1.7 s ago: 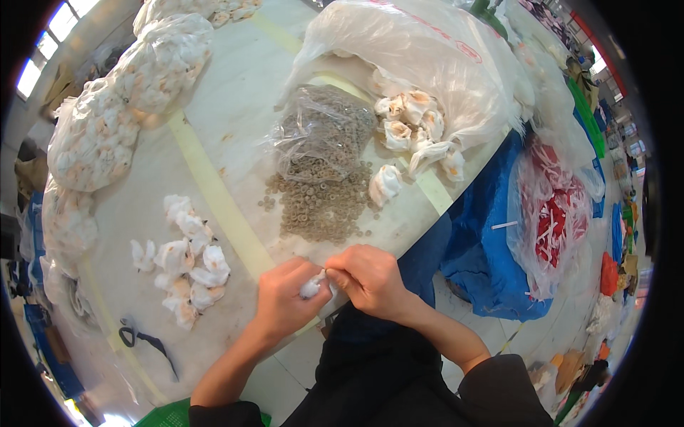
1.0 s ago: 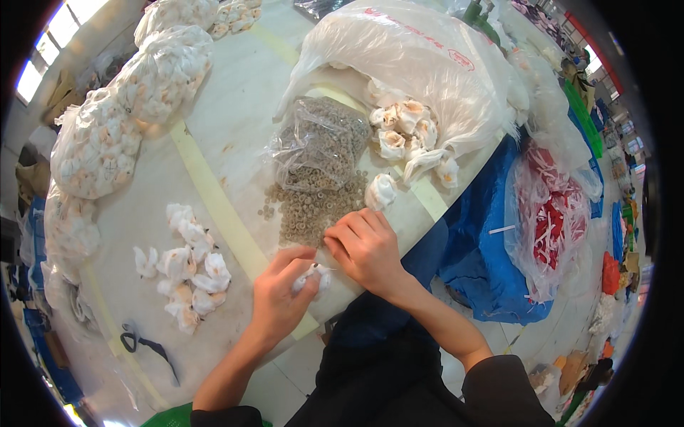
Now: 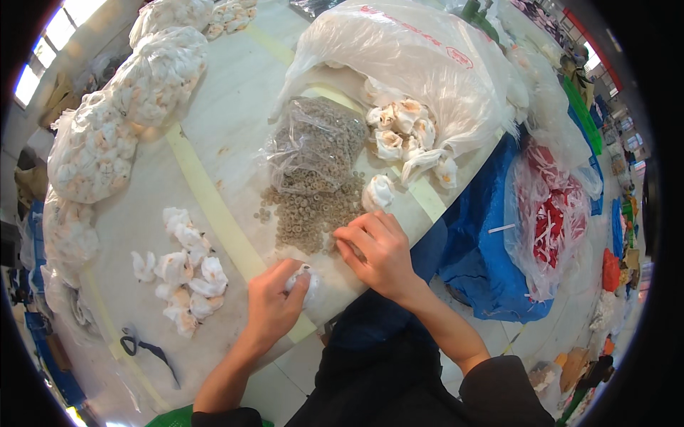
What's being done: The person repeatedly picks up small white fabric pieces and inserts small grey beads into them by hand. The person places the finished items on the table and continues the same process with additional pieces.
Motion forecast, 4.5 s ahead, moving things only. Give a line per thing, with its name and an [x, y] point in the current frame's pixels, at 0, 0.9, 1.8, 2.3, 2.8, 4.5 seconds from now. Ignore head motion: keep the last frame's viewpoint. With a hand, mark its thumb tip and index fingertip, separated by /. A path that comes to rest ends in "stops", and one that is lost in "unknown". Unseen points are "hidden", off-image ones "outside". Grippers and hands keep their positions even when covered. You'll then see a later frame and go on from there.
white fabric piece: [300, 281] [310, 284] stops
left hand: [305, 275]/[303, 269] [312, 278]/[311, 270] [314, 279]/[312, 270] [312, 278]/[311, 269] [318, 281]/[315, 272] [317, 282]/[313, 273]
right hand: [343, 243]/[340, 236] [329, 236]/[336, 230] [330, 237]/[333, 230] [326, 234]/[327, 227] [311, 235]/[313, 229] [312, 238]/[311, 230]

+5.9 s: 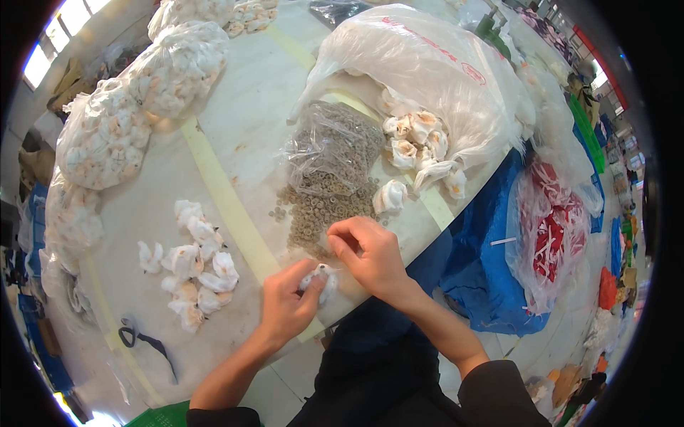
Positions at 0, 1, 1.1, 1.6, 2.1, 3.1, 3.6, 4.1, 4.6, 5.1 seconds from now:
white fabric piece: [320, 281] [320, 280] [320, 279] [320, 281] [321, 285] [318, 284] [304, 276] [304, 264] [311, 262] [333, 264]
small grey bead: [328, 235] [328, 251] [328, 251] [323, 265] [324, 269] hidden hidden hidden hidden hidden
left hand: [322, 276]/[322, 272] [323, 276]/[321, 272] [323, 275]/[321, 270] [324, 275]/[322, 269] [323, 279]/[321, 277] [328, 282]/[322, 281] [310, 276]/[310, 267] [305, 273]/[306, 254] [310, 272]/[299, 240] [331, 284]/[317, 242]
right hand: [331, 242]/[332, 234] [335, 245]/[338, 243] [335, 247]/[337, 245] [328, 263]/[328, 264] [331, 270]/[331, 262] [329, 279]/[331, 272] [328, 290]/[328, 280] [337, 258]/[343, 254] [325, 272]/[328, 248] [332, 263]/[336, 261]

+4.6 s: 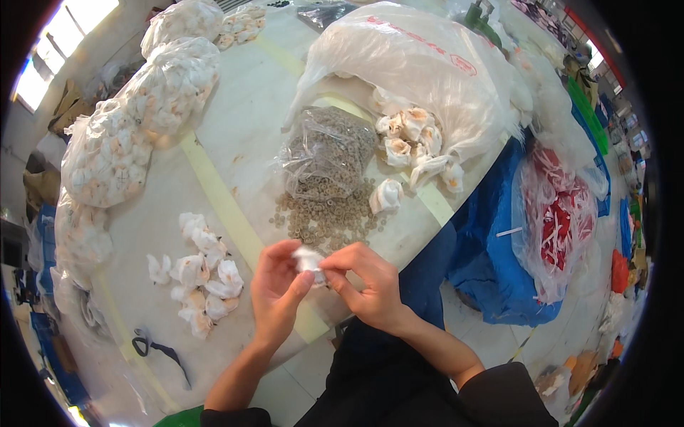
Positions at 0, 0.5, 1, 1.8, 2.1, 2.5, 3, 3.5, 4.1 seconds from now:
white fabric piece: [310, 265] [332, 265] [333, 271] [318, 266] [316, 288] [326, 297] [314, 294] [325, 294] [327, 294]
left hand: [310, 275]/[298, 245] [331, 285]/[315, 245] [331, 285]/[323, 250] [319, 285]/[320, 262] [334, 284]/[328, 257] [336, 292]/[333, 280] [316, 283]/[318, 284] [329, 287]/[331, 278] [334, 286]/[332, 282]
right hand: [324, 275]/[326, 251] [330, 265]/[335, 263] [336, 261]/[338, 267] [330, 275]/[340, 273] [329, 283]/[328, 281] [339, 284]/[336, 286] [374, 254]/[380, 241] [347, 225]/[348, 217] [340, 220]/[341, 210]

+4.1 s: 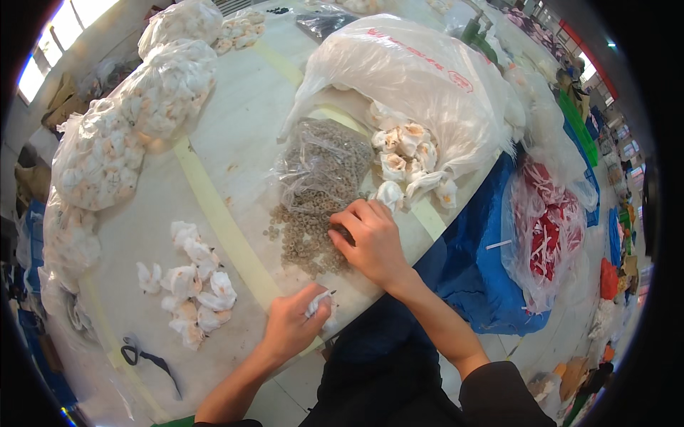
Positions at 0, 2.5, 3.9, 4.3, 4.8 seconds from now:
white fabric piece: [320, 306] [315, 300] [281, 279] [288, 284] [298, 288]
left hand: [327, 299]/[325, 295] [313, 287]/[315, 284] [272, 270]/[284, 271] [280, 272]/[290, 274] [295, 276]/[301, 279]

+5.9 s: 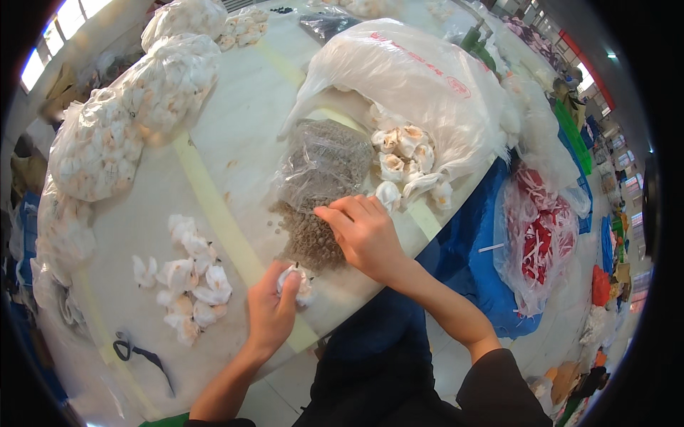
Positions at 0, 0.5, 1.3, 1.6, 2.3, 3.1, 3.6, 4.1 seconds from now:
white fabric piece: [296, 285] [294, 288] [283, 303] [278, 295] [293, 294] [305, 306] [252, 296] [193, 279]
left hand: [295, 273]/[299, 276] [295, 278]/[295, 282] [298, 292]/[297, 291] [300, 290]/[299, 288] [309, 290]/[311, 286] [316, 300]/[318, 295] [208, 294]/[198, 273] [276, 283]/[276, 249]
right hand: [328, 230]/[322, 218] [315, 248]/[318, 241] [310, 290]/[310, 279] [309, 291]/[316, 282] [315, 290]/[314, 280] [324, 304]/[323, 295] [401, 200]/[405, 182] [400, 172]/[405, 170]

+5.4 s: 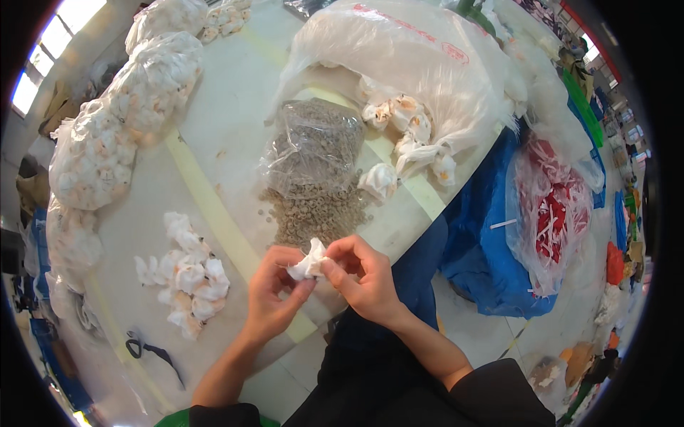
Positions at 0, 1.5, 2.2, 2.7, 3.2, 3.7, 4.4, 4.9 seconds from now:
white fabric piece: [309, 263] [315, 264] [307, 294] [301, 297] [304, 277] [308, 270] [299, 279] [308, 285]
small grey bead: hidden hidden hidden hidden hidden hidden [336, 232] [318, 277]
left hand: [309, 280]/[302, 262] [300, 279]/[313, 274] [322, 290]/[321, 272] [314, 291]/[311, 287] [308, 277]/[305, 273] [315, 269]/[310, 269] [307, 280]/[308, 269] [315, 284]/[316, 272]
right hand: [322, 265]/[326, 255] [326, 267]/[341, 261] [322, 284]/[331, 282] [318, 277]/[327, 275] [331, 199]/[335, 195] [345, 194]/[348, 190] [337, 228]/[336, 229] [326, 277]/[317, 273]

